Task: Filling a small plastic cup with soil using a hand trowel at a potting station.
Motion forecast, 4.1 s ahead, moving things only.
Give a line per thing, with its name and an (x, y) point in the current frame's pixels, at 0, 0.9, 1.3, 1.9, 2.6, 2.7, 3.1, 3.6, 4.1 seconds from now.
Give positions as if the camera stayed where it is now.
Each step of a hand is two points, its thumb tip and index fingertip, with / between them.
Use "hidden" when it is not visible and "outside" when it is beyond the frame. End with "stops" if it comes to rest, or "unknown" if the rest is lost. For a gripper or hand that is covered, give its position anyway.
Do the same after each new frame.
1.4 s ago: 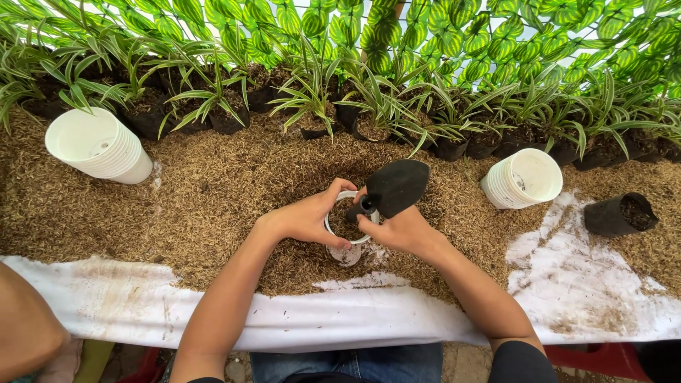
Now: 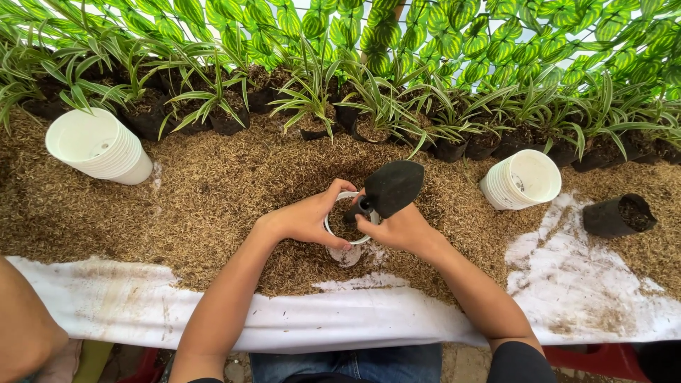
black hand trowel: (386, 193) (380, 152) (398, 210) (390, 184) (381, 201) (378, 201) (408, 196) (402, 212) (385, 197)
small white plastic cup with soil: (349, 219) (350, 224) (351, 237) (349, 237) (349, 233) stops
left hand: (351, 252)/(352, 196) (346, 254)/(355, 195) (329, 258)/(354, 206) (329, 263)/(357, 211) (332, 259)/(360, 201) (332, 263)/(359, 203) (331, 254)/(354, 199) (341, 264)/(349, 201) (342, 265)/(351, 204)
right hand: (354, 212)/(359, 213) (383, 192)/(386, 189) (423, 223)/(427, 218) (418, 193)/(417, 188) (401, 221)/(406, 212) (396, 217)/(399, 207) (442, 203)/(438, 187) (370, 233)/(362, 219) (356, 227)/(348, 211)

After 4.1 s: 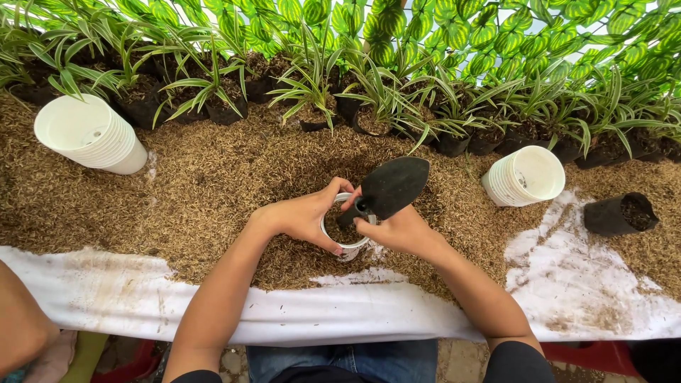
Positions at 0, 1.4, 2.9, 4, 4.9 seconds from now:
black hand trowel: (386, 191) (387, 188) (398, 186) (386, 193) (393, 155)
right hand: (356, 222)/(347, 204) (361, 219)/(349, 203) (365, 214)/(355, 197) (361, 223)/(353, 204) (376, 200)/(371, 177)

